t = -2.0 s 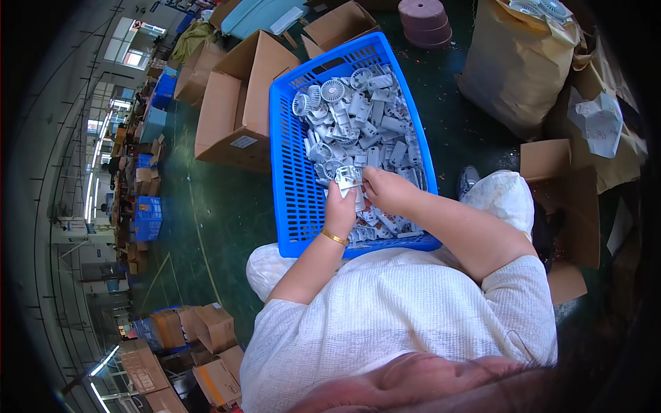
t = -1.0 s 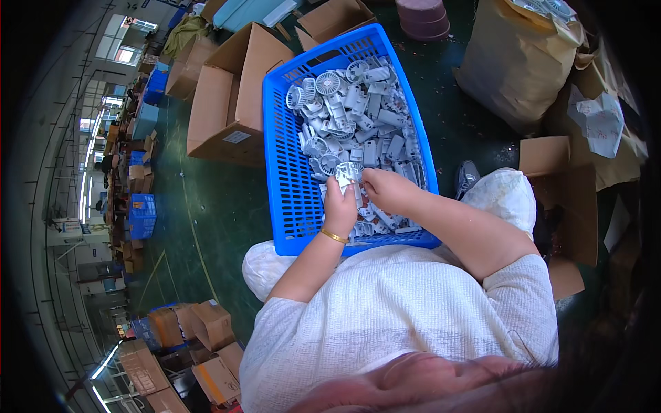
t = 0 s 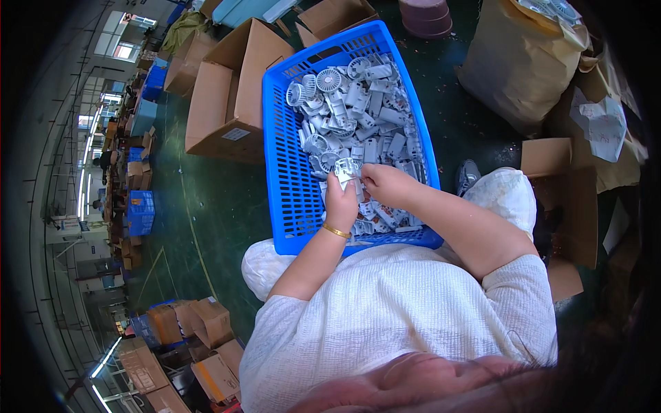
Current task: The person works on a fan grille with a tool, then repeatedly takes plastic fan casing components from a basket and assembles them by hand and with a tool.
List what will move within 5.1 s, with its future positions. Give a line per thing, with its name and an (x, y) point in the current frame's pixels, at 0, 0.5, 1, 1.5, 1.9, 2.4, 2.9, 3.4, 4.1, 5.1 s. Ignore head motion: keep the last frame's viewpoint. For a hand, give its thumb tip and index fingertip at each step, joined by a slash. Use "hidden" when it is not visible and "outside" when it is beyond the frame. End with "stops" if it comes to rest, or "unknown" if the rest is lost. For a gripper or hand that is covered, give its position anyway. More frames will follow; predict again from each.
green-handled screwdriver: (360, 179) (359, 177) (366, 176) (361, 177) (362, 177) (363, 176) (365, 175) (365, 158) (385, 174) (379, 184)
white plastic fan casing: (347, 171) (347, 171) (338, 170) (346, 170) (349, 169) (346, 171) (329, 165) (221, 92) hidden hidden
left hand: (352, 182)/(344, 170) (352, 181)/(344, 171) (344, 180)/(342, 173) (349, 180)/(345, 172) (351, 181)/(346, 172) (348, 181)/(343, 173) (334, 178)/(326, 171) (266, 116)/(265, 115) (327, 163)/(327, 158) (366, 156)/(355, 150)
right hand: (367, 180)/(368, 182) (367, 179)/(367, 182) (374, 177)/(373, 177) (366, 180)/(368, 182) (368, 183)/(372, 179) (369, 177)/(370, 178) (371, 177)/(373, 178) (373, 159)/(375, 161) (379, 156)/(374, 159) (372, 165)/(369, 169)

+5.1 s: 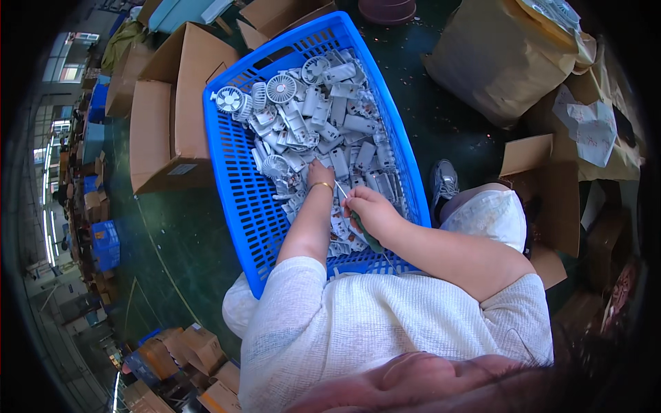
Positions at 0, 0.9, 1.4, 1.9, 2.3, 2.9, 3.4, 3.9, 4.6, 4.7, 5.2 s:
green-handled screwdriver: (358, 221) (333, 191) (324, 219) (325, 220) (322, 212) (322, 218) (329, 206) (334, 214) (383, 201) (378, 204) (370, 217)
white plastic fan casing: hidden (299, 195) (295, 203) (307, 209) (301, 207) (305, 211) (298, 206) (183, 156) hidden hidden hidden
left hand: (330, 167)/(317, 162) (312, 199)/(303, 193) (303, 211)/(298, 199) (313, 220)/(307, 207) (309, 218)/(302, 206) (310, 221)/(302, 211) (308, 216)/(293, 199) (187, 164)/(188, 156) (357, 175)/(353, 157) (358, 174)/(359, 160) (331, 181)/(325, 171)
right hand: (347, 200)/(344, 205) (334, 197)/(334, 202) (333, 218)/(333, 215) (333, 225)/(335, 219) (330, 218)/(332, 214) (332, 226)/(333, 221) (334, 211)/(337, 207) (340, 216)/(342, 213) (377, 161)/(370, 165) (370, 172)/(365, 176) (360, 187)/(354, 191)

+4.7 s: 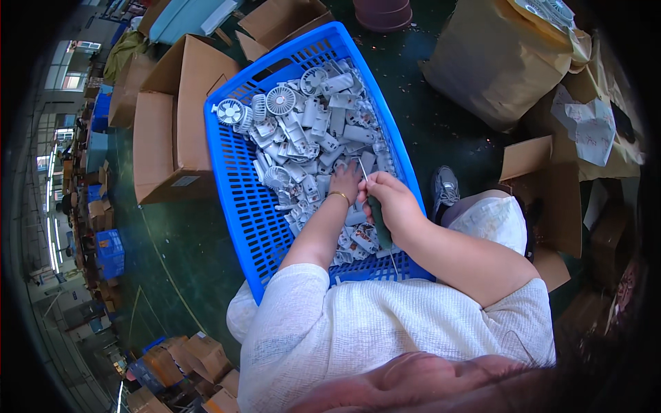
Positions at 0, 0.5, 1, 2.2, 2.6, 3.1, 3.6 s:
green-handled screwdriver: (377, 215) (369, 227) (340, 209) (328, 223) (331, 223) (337, 210) (390, 189)
white plastic fan casing: hidden (325, 175) (324, 212) (310, 220) (306, 217) (241, 186) hidden
left hand: (359, 183)/(360, 170) (332, 191)/(325, 182) (336, 233)/(329, 208) (320, 232)/(317, 221) (316, 225)/(310, 215) (247, 184)/(247, 182) (322, 183)/(318, 170)
right hand: (368, 183)/(363, 187) (359, 198)/(354, 202) (345, 207)/(343, 203) (337, 228)/(335, 223) (339, 229)/(338, 223) (345, 218)/(348, 217) (385, 148)/(378, 151)

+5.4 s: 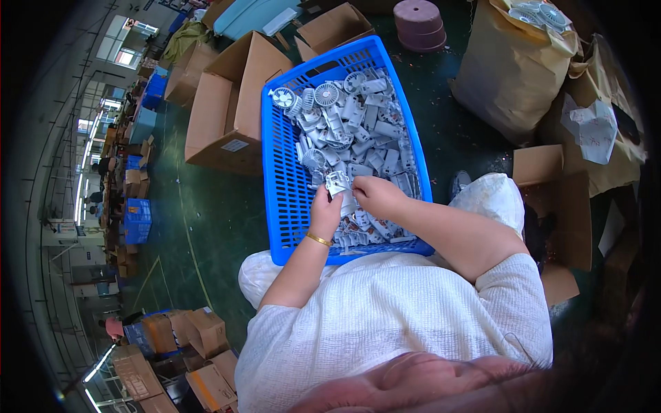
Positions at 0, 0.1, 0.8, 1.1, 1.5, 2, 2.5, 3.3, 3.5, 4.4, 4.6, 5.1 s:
green-handled screwdriver: (350, 187) (351, 187) (350, 187) (350, 191) (351, 186) (358, 177) (358, 169) (405, 166) (394, 178) (350, 177) (345, 186) (349, 189)
white plastic fan casing: (337, 183) (338, 184) (339, 187) (337, 186) (339, 186) (338, 190) (214, 119) hidden hidden hidden hidden hidden
left hand: (341, 193)/(338, 184) (342, 194)/(340, 185) (339, 195)/(337, 186) (336, 195)/(332, 184) (339, 195)/(335, 183) (339, 199)/(328, 184) (253, 133)/(250, 133) (391, 176)/(383, 171) (397, 178)/(388, 166) (322, 180)/(326, 176) (318, 184)/(328, 181) (339, 194)/(337, 186)
right hand: (357, 190)/(358, 189) (358, 193)/(358, 191) (356, 191)/(356, 190) (356, 194)/(356, 194) (358, 192)/(358, 191) (362, 182)/(364, 183) (361, 171)/(362, 173) (405, 136)/(400, 138) (393, 146)/(388, 151) (355, 181)/(356, 182) (353, 190)/(353, 189) (357, 193)/(357, 191)

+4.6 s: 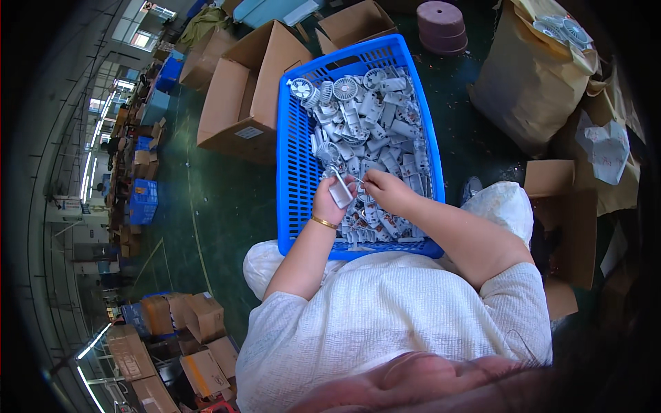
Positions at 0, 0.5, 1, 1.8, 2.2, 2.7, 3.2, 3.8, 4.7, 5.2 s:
green-handled screwdriver: (359, 182) (363, 185) (362, 184) (361, 182) (365, 175) (376, 169) (431, 140) (420, 151) (370, 169) (373, 166)
white plastic fan casing: (339, 189) (351, 177) (351, 173) (349, 172) (343, 171) (234, 103) hidden hidden hidden hidden
white plastic fan casing: hidden hidden hidden hidden hidden hidden (415, 190) (398, 177) (358, 188) (362, 191)
left hand: (332, 178)/(342, 175) (352, 189)/(350, 181) (349, 185)/(346, 177) (349, 184)/(343, 175) (348, 182)/(342, 173) (253, 117)/(253, 114) (418, 198)/(414, 182) (403, 189)/(395, 175) (350, 177)/(349, 172) (354, 177)/(353, 173)
right hand: (367, 186)/(367, 185) (370, 190)/(370, 188) (369, 188)/(369, 186) (368, 187)/(368, 186) (370, 178)/(370, 178) (380, 169)/(380, 172) (436, 106)/(430, 106) (420, 120)/(414, 122) (373, 174)/(371, 177) (377, 172)/(376, 175)

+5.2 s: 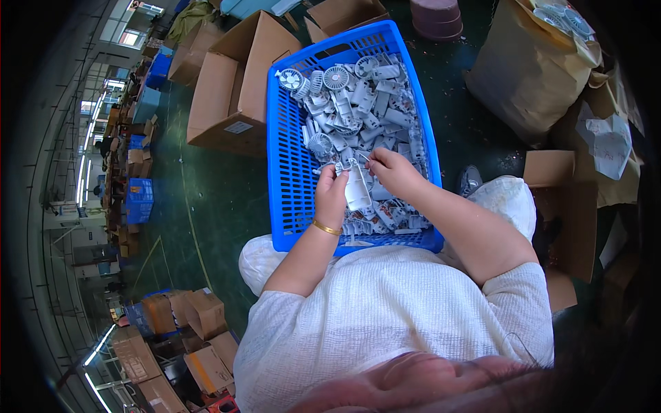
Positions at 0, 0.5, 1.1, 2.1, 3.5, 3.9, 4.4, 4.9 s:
green-handled screwdriver: (367, 159) (357, 165) (355, 163) (368, 163) (367, 160) (379, 139) (418, 156) (410, 157)
white plastic fan casing: (355, 186) (339, 172) (339, 172) (343, 168) (342, 184) (226, 100) hidden hidden
left hand: (347, 171)/(346, 167) (348, 172)/(339, 163) (348, 172)/(337, 163) (350, 174)/(342, 161) (336, 170)/(347, 166) (281, 125)/(284, 126) (415, 191)/(414, 174) (424, 180)/(421, 168)
right hand: (370, 165)/(369, 168) (372, 173)/(362, 163) (373, 174)/(361, 162) (377, 166)/(377, 163) (373, 165)/(375, 164) (383, 143)/(384, 147) (415, 118)/(409, 120) (406, 120)/(401, 123)

